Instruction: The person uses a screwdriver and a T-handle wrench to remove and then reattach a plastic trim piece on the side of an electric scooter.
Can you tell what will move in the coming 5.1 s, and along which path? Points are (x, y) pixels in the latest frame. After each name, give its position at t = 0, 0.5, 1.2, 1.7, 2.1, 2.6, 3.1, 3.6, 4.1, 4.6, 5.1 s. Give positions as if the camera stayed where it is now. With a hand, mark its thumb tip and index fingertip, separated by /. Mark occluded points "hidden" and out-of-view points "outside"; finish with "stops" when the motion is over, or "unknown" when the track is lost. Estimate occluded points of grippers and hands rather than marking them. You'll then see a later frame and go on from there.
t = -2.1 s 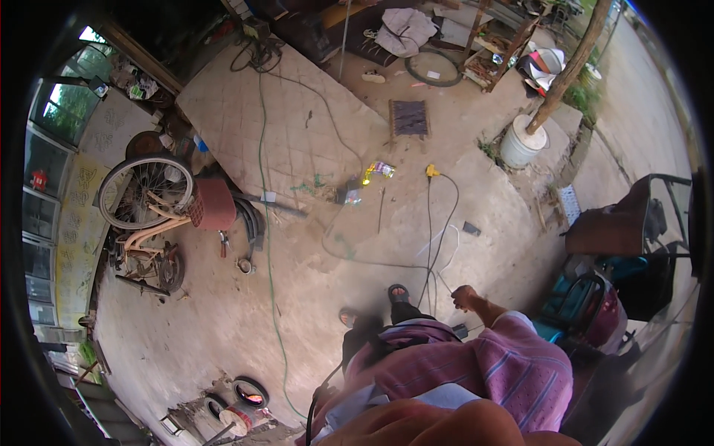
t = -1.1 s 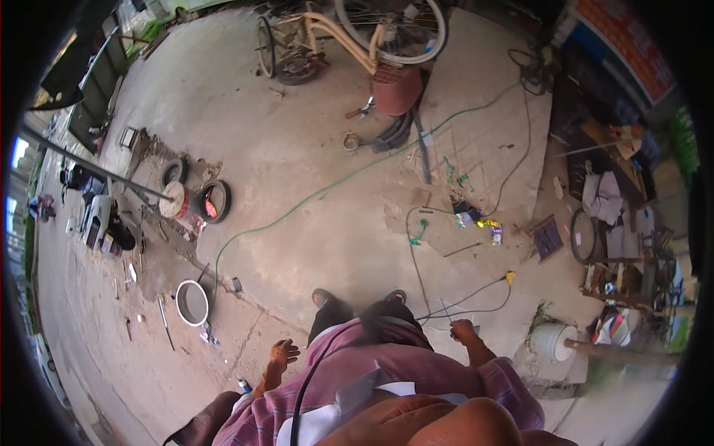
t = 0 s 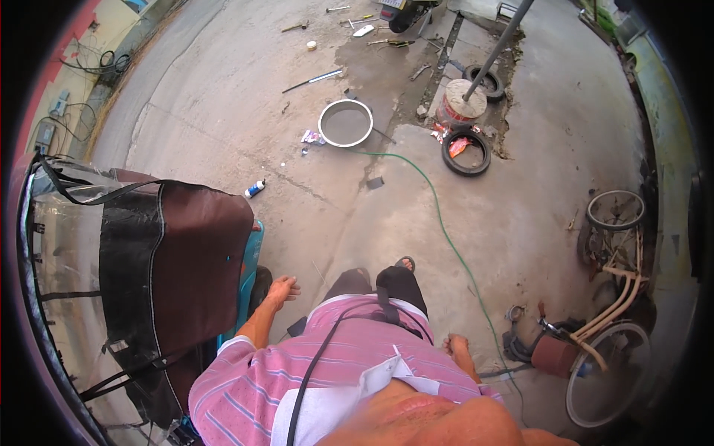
thin metal rod: hidden hidden hidden (331, 90) (304, 107) (297, 56) (293, 22) (289, 22) (329, 1) outside (389, 15)
left hand: (294, 278)/(296, 281) (284, 294)/(289, 298) (266, 237)/(267, 242) (238, 179)/(241, 184) (187, 124)/(189, 129) (200, 79)/(202, 84) (207, 55)/(207, 59) (231, 7)/(229, 11) outside outside/(374, 1) (403, 6)/(405, 9)
right hand: (451, 337)/(446, 342) (440, 229)/(439, 231) (364, 149)/(365, 152) (329, 98)/(329, 99) (303, 111)/(305, 113) (286, 82)/(290, 83) (293, 25)/(292, 26) (283, 24)/(282, 23) (326, 0)/(325, 1) outside (383, 15)/(383, 16)

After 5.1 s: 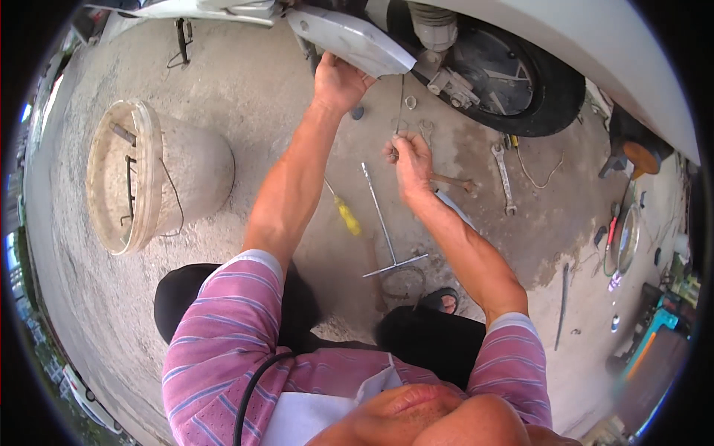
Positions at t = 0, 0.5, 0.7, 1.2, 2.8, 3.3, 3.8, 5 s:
thin metal rod: (399, 114) (412, 104) (426, 103) (412, 98) hidden hidden (406, 79) hidden
left hand: (335, 46)/(361, 39) (338, 35)/(360, 28) (341, 36)/(363, 30) (334, 38)/(356, 28) (373, 42)/(380, 36) (357, 33)/(373, 35) (342, 32)/(364, 26) (345, 27)/(365, 23)
right hand: (395, 139)/(395, 139) (410, 137)/(411, 134) (422, 132)/(423, 131) (416, 108)/(412, 119) (401, 69)/(395, 67) (396, 68)/(390, 73) (409, 89)/(404, 95) (407, 81)/(407, 87)

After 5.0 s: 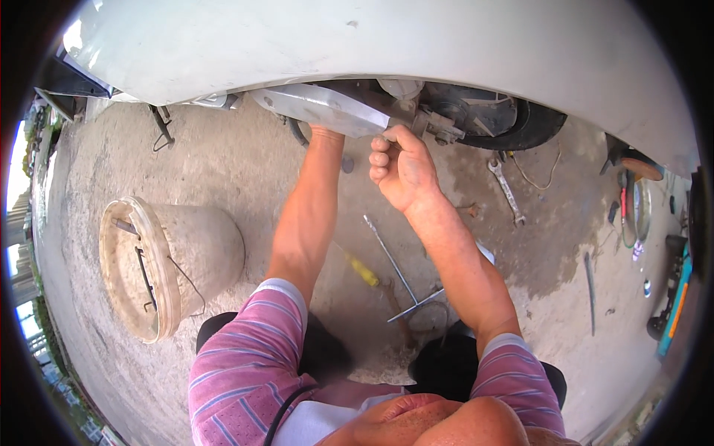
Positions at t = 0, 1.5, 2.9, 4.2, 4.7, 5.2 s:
left hand: (311, 81)/(330, 72) (348, 94)/(358, 95) (355, 90)/(366, 94) (345, 89)/(359, 92) (343, 90)/(353, 96) (346, 94)/(355, 99)
right hand: (384, 131)/(386, 138) (367, 115)/(360, 114) (373, 115)/(366, 116) (368, 112)/(364, 115) stops

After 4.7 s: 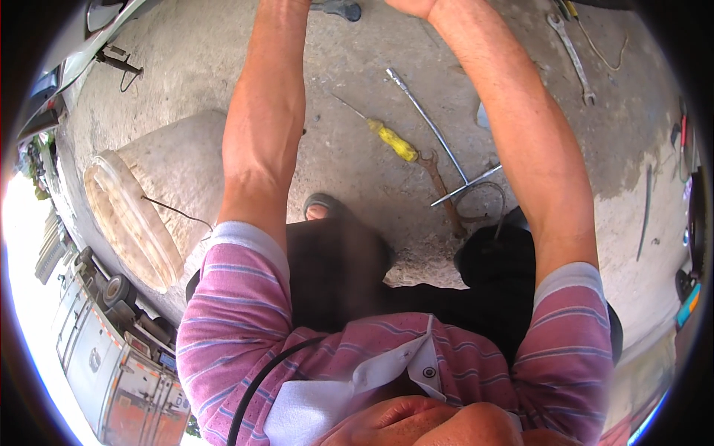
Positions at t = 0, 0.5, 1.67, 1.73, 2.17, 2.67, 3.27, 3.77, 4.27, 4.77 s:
left hand: outside outside outside outside outside outside outside (340, 8)/(352, 8) (352, 12)/(359, 14) (384, 13)/(384, 19)
right hand: outside outside outside outside outside outside outside outside outside (537, 96)/(531, 82)

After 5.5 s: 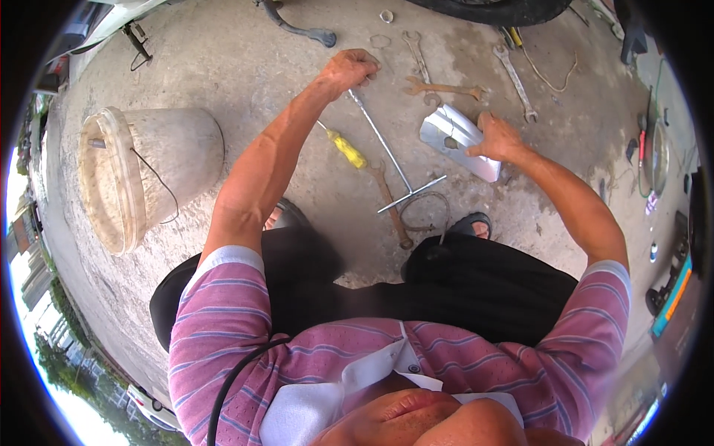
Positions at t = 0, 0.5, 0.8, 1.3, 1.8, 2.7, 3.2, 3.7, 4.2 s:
silver plastic trim cover with a hole: (460, 143) (410, 43) (390, 14) (386, 0) (367, 4) (367, 9) (369, 3) outside (342, 6)
left hand: (380, 68)/(377, 70) (365, 22)/(380, 25) (347, 3)/(362, 4) outside outside outside outside outside outside
right hand: (473, 150)/(483, 127) (454, 54)/(457, 43) (438, 6)/outside outside outside outside outside outside outside

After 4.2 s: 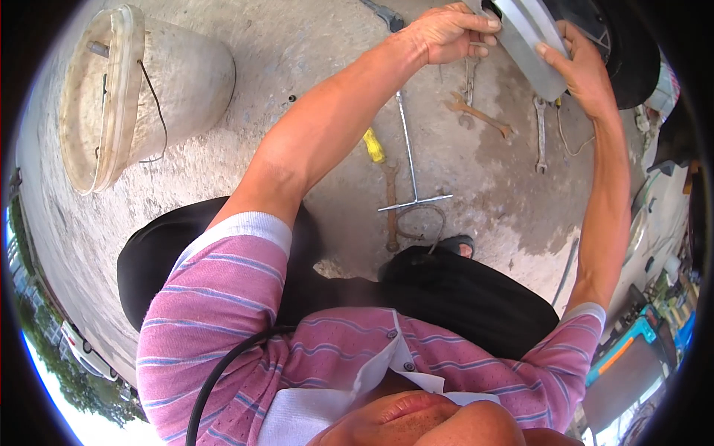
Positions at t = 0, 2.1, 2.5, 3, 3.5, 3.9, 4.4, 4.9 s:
silver plastic trim cover with a hole: (530, 43) (499, 172) (479, 144) (451, 152) (447, 150) stops
yellow-handled screwdriver: (373, 145) (427, 89) (478, 120) (457, 168) (469, 169) (474, 172) (479, 171) (471, 162)
left hand: (491, 19)/(494, 21) (394, 106)/(403, 94) (425, 107)/(448, 106) (418, 163)/(441, 154) (429, 172)/(447, 161) (432, 175)/(449, 165) (441, 174)/(448, 170) (454, 162)/(443, 156)
right hand: (538, 47)/(537, 28) (505, 181)/(497, 165) (474, 175)/(484, 163) (470, 174)/(483, 161) (465, 171)/(474, 162) (461, 170)/(469, 166) (458, 166)/(470, 150) (457, 168)/(468, 152)

